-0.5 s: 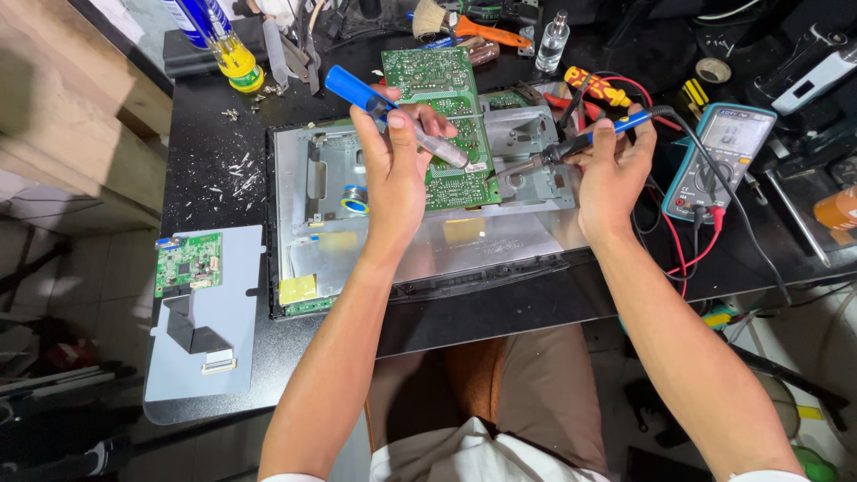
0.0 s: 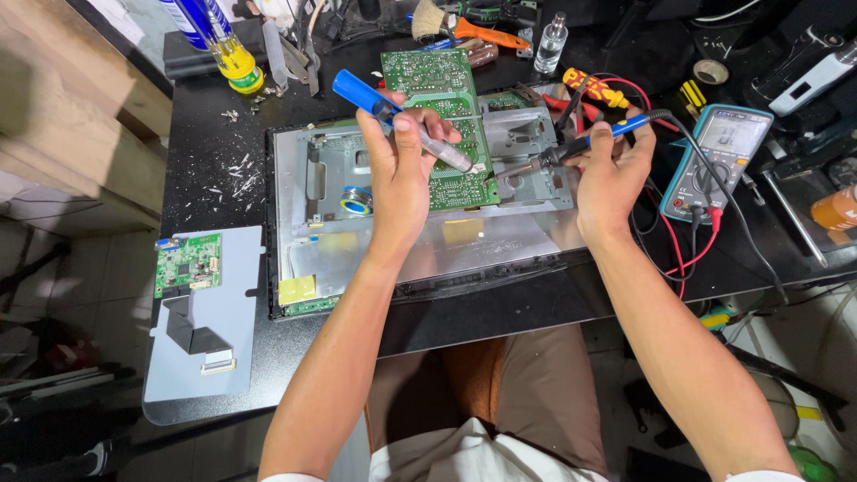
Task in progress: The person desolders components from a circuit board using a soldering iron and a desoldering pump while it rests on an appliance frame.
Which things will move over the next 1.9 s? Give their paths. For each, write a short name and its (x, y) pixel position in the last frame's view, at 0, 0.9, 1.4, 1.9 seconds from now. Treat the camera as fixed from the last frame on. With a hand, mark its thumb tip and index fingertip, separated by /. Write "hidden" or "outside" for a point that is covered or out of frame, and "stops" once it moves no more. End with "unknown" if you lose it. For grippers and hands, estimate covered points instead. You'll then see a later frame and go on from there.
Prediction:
left hand: (401, 117)/(404, 101) (405, 120)/(409, 104) (410, 120)/(411, 105) (417, 123)/(420, 109)

